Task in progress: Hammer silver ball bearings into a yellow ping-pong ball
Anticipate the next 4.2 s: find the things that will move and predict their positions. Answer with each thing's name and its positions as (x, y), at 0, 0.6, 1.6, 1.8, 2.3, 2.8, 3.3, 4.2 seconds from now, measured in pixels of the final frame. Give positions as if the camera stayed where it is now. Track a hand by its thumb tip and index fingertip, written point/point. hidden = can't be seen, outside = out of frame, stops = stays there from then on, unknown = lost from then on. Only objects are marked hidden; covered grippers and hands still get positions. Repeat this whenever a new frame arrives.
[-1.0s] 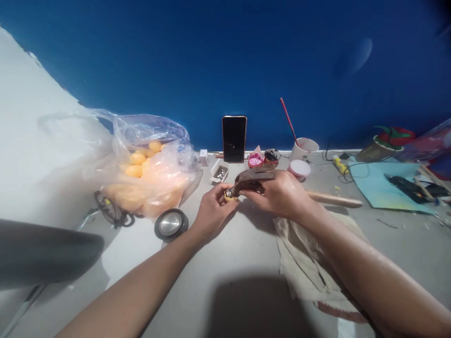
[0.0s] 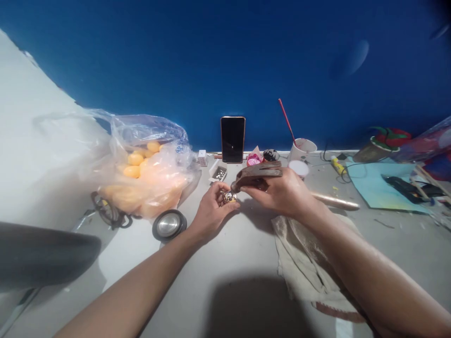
claw hammer with wooden handle: (265, 171) (264, 167) (258, 175) (263, 171) (259, 176) (262, 173) (260, 178) (264, 182)

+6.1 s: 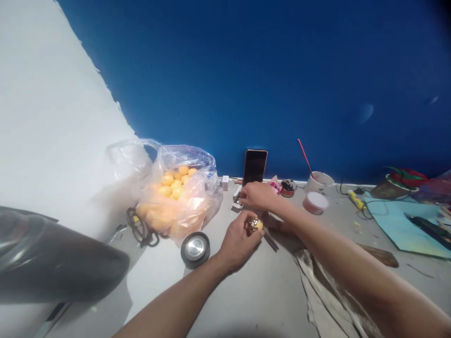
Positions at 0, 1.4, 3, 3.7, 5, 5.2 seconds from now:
yellow ball with silver studs: (256, 225) (244, 219) (245, 228) (247, 220) (251, 224) (252, 224)
left hand: (260, 232)/(258, 222) (252, 226)/(248, 215) (260, 228)/(253, 235) (256, 226)/(249, 211) (264, 231)/(257, 218) (265, 231)/(258, 218)
right hand: (243, 200)/(245, 201) (245, 192)/(250, 194) (258, 228)/(253, 229) (264, 219)/(260, 220) (259, 222)/(255, 221) (259, 222)/(256, 223)

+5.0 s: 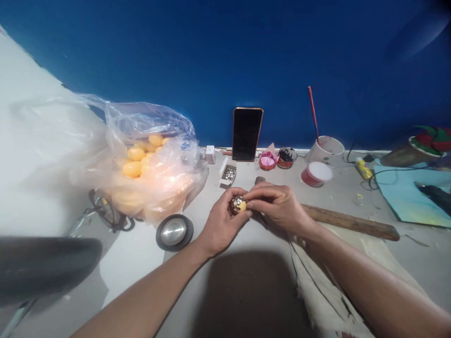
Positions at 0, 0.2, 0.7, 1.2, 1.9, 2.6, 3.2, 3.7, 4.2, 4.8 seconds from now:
yellow ball with silver studs: (238, 205) (238, 205) (239, 204) (243, 195) stops
small silver stud: hidden hidden (246, 199) (254, 193) (253, 196) (251, 199) stops
left hand: (253, 212)/(246, 197) (254, 212)/(247, 197) (252, 211)/(246, 196) (245, 200)/(243, 186) (245, 203)/(240, 190) (249, 206)/(240, 194) (246, 203)/(244, 188) stops
right hand: (247, 203)/(242, 202) (247, 204)/(243, 204) (249, 203)/(248, 202) (258, 193)/(257, 192) (256, 196)/(255, 196) (252, 199)/(254, 200) (251, 201)/(252, 200) stops

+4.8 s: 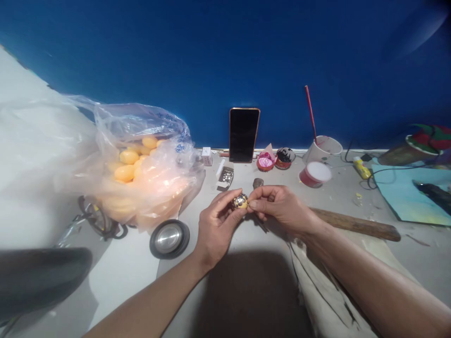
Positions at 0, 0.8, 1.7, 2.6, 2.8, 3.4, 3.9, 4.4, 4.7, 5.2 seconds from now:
claw hammer with wooden handle: (319, 215) (319, 215) (319, 215) (293, 211) (292, 210) (278, 186) (277, 187) (271, 192) (273, 192) (277, 191)
left hand: (244, 208)/(241, 192) (247, 210)/(243, 196) (250, 210)/(244, 194) (239, 204)/(238, 194) (239, 205)/(238, 199) (243, 212)/(238, 199) (244, 214)/(243, 205) stops
right hand: (246, 205)/(249, 206) (245, 208)/(249, 207) (244, 207)/(253, 206) (269, 212)/(274, 202) (268, 209)/(272, 203) (267, 192)/(275, 189) (261, 199)/(265, 193) (259, 204)/(260, 194) (260, 202)/(259, 191) (260, 202)/(261, 190)

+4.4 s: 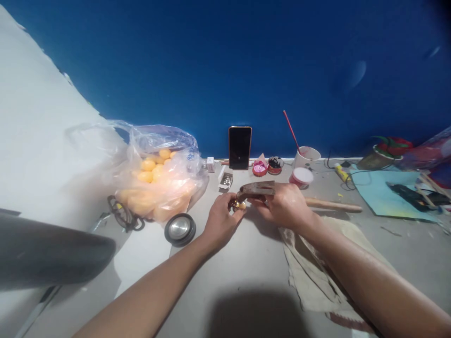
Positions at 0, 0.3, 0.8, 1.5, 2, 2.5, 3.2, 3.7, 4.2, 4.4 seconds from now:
left hand: (243, 209)/(241, 201) (242, 209)/(242, 201) (244, 210)/(241, 203) (248, 214)/(240, 207) (246, 213)/(238, 209) (244, 212)/(237, 209) (236, 218)/(241, 203) (240, 214)/(237, 208) stops

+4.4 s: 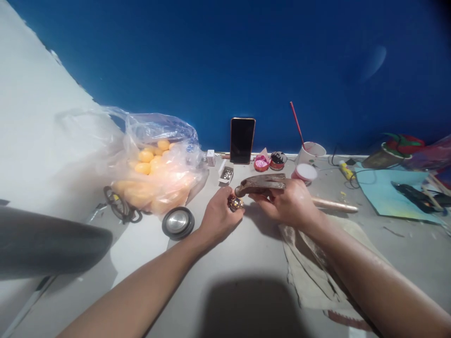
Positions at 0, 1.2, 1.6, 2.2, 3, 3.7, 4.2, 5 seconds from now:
claw hammer with wooden handle: (268, 182) (263, 187) (266, 186) (265, 184) (264, 186) (267, 188) (262, 191) (267, 185)

